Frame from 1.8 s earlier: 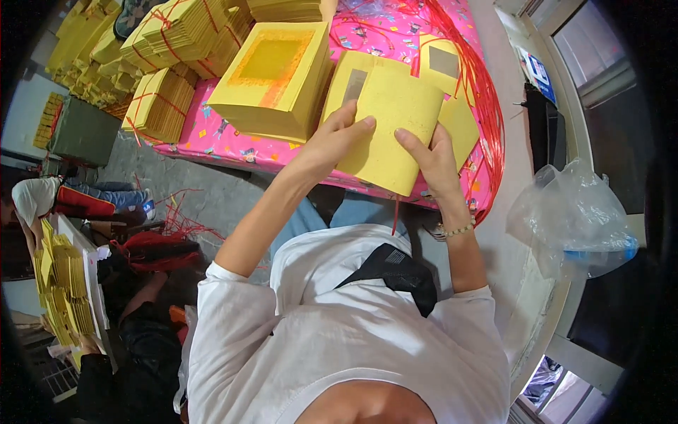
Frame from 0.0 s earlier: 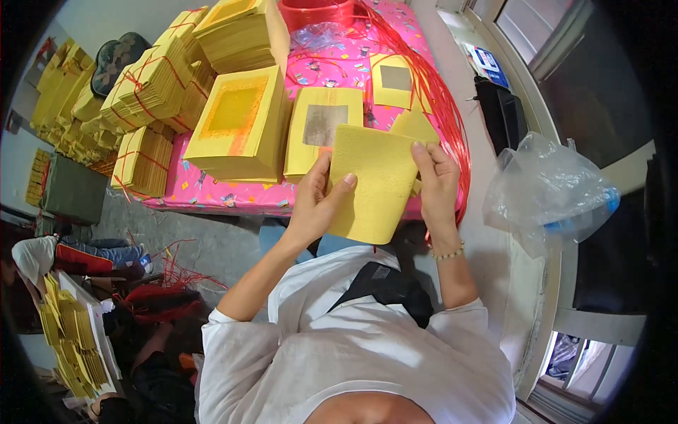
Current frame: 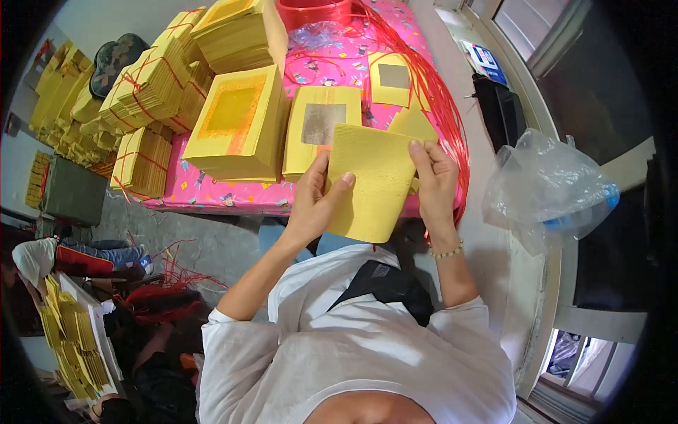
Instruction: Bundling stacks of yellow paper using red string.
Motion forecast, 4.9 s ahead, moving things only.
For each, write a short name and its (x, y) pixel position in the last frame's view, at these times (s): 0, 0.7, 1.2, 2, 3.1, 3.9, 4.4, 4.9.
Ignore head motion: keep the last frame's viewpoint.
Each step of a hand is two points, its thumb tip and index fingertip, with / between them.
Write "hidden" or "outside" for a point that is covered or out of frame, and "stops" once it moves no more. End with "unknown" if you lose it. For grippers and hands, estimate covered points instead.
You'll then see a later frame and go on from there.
yellow joss paper sheets with silver foil: (370, 180) (413, 202) (437, 183) (421, 141) (413, 150) (402, 150) (398, 147) (382, 142)
left hand: (351, 174)/(352, 154) (360, 175)/(359, 154) (376, 160)/(375, 144) (403, 129)/(396, 119) (397, 145)/(385, 134) (383, 136)/(379, 120) (323, 172)/(328, 142) (320, 177)/(325, 159)
right hand: (415, 147)/(403, 146) (396, 193)/(388, 186) (404, 205)/(397, 193) (417, 167)/(419, 171) (416, 174)/(433, 167) (406, 160)/(425, 138) (413, 151)/(432, 127) (368, 168)/(370, 140)

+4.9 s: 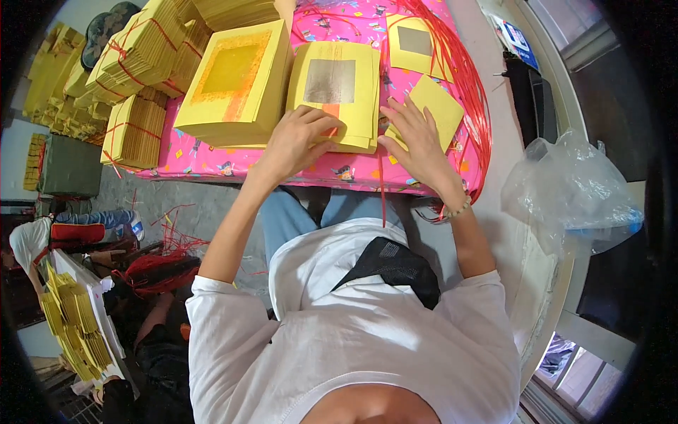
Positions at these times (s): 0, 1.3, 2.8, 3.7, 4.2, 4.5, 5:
yellow joss paper sheets with silver foil: (332, 84) (332, 84) (334, 87) (336, 84) (339, 58) (328, 72) (344, 103)
left hand: (329, 145)/(336, 125) (334, 148)/(342, 118) (324, 135)/(328, 127) (337, 126)/(341, 108) (295, 93)/(292, 83) (292, 111)/(288, 102) (303, 124)/(300, 94)
right hand: (383, 139)/(387, 108) (355, 56)/(363, 44) (364, 132)/(375, 129) (365, 118)/(376, 116) (381, 83)/(401, 55) (372, 85)/(393, 57) (424, 62)/(398, 48)

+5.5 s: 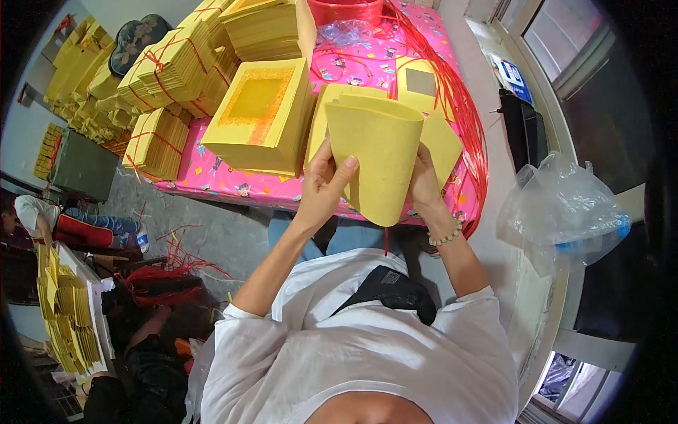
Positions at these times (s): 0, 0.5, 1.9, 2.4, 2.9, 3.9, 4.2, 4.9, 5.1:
yellow joss paper sheets with silver foil: (376, 154) (388, 144) (386, 143) (398, 160) (398, 177) (397, 178) (400, 166) (449, 145) (434, 152)
left hand: (357, 157)/(359, 140) (363, 141)/(360, 120) (373, 140)/(366, 116) (377, 165)/(371, 137) (375, 173)/(370, 150) (387, 166)/(386, 146) (390, 156)/(389, 137) (448, 129)/(442, 116) (433, 138)/(427, 130)
right hand: (404, 138)/(379, 135) (394, 152)/(394, 134) (388, 151)/(397, 125) (411, 163)/(408, 146) (433, 153)/(419, 148) (417, 186)/(408, 186) (418, 185)/(408, 184) (464, 157)/(463, 148) (448, 160)/(448, 157)

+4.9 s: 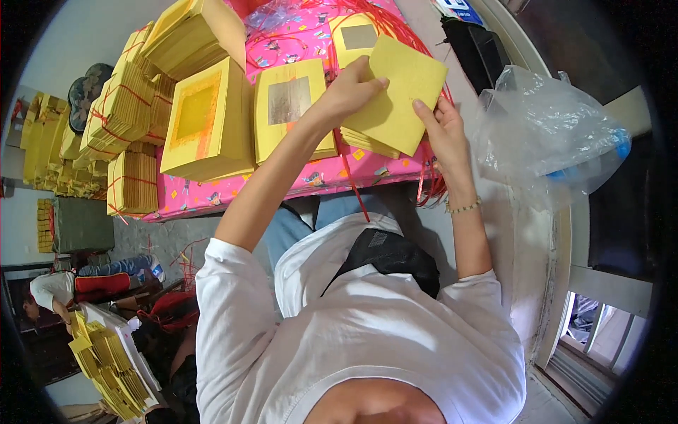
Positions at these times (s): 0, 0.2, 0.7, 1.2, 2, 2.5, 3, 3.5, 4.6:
yellow joss paper sheets with silver foil: (395, 93) (388, 103) (383, 112) (385, 113) (373, 97) stops
yellow joss paper sheets with silver foil: (289, 102) (289, 102) (289, 102) (289, 102) (289, 102) (293, 103) (293, 103) (292, 103) (319, 117)
left hand: (389, 77)/(381, 65) (382, 90)/(376, 83) (378, 104)/(368, 94) (378, 106)/(364, 96) (296, 160)/(295, 133) (294, 156)/(292, 144) (293, 149)/(289, 144) (293, 148)/(291, 143) (286, 138)/(267, 115)
right hand: (416, 101)/(414, 92) (405, 108)/(406, 105) (396, 117)/(409, 114) (397, 119)/(421, 104) (335, 147)/(330, 125) (327, 141)/(330, 136) (326, 135)/(331, 132) (325, 134)/(330, 131) (312, 159)/(310, 108)

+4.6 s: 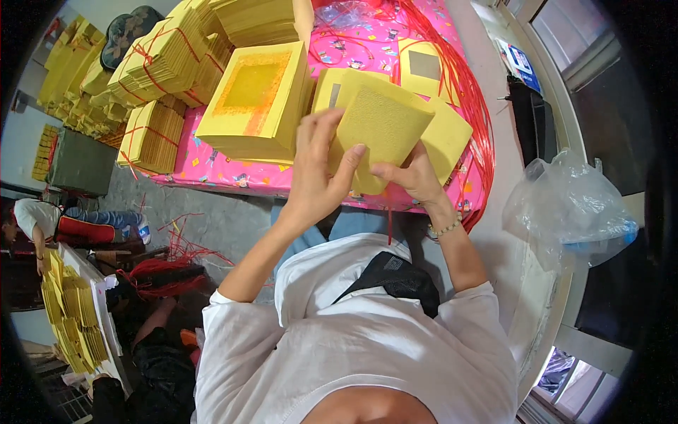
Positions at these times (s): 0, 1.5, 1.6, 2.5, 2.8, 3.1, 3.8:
yellow joss paper sheets with silver foil: (381, 132) (374, 120) (375, 120) (395, 138) (392, 139) (386, 147) (377, 166)
left hand: (356, 144)/(342, 115) (364, 111)/(364, 99) (366, 110)/(366, 101) (380, 136)/(373, 112) (377, 139)/(370, 117) (373, 142)/(367, 113) (370, 153)/(365, 126)
right hand: (372, 173)/(379, 122) (380, 116)/(378, 102) (381, 115)/(378, 104) (394, 147)/(398, 124) (403, 145)/(402, 124) (410, 131)/(400, 124) (411, 158)/(401, 153)

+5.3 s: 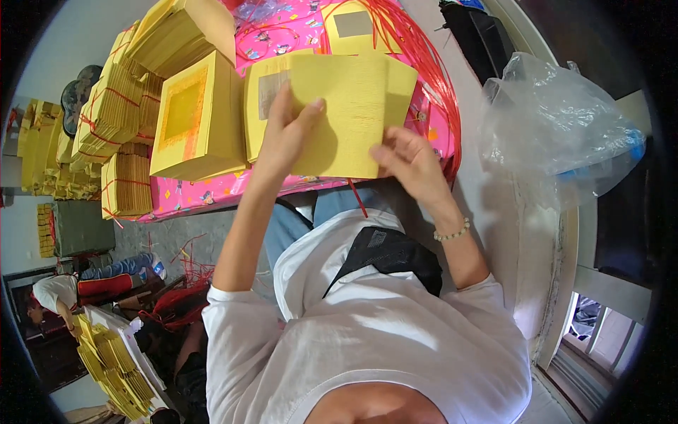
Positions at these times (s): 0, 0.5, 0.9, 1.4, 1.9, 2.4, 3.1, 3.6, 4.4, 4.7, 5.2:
yellow joss paper sheets with silver foil: (337, 114) (377, 95) (377, 102) (380, 103) (379, 102) (367, 99) (366, 88) stops
yellow joss paper sheets with silver foil: (270, 98) (270, 98) (270, 98) (270, 98) (270, 98) (270, 98) (284, 95) stops
left hand: (316, 96)/(308, 77) (376, 79)/(368, 74) (373, 88)/(362, 81) (376, 90)/(362, 81) (371, 89)/(356, 79) (291, 146)/(285, 118) (283, 152)/(280, 135) (281, 145)/(280, 139) (280, 142)/(279, 138) (279, 142)/(278, 138) (283, 151)/(281, 139)
right hand: (372, 149)/(367, 143) (401, 97)/(407, 96) (398, 105)/(408, 101) (398, 109)/(412, 102) (393, 110)/(405, 89) (381, 94)/(389, 70) (321, 139)/(324, 131) (318, 129)/(326, 125) (318, 129)/(325, 127) (318, 143)/(322, 129) (322, 138)/(324, 124)

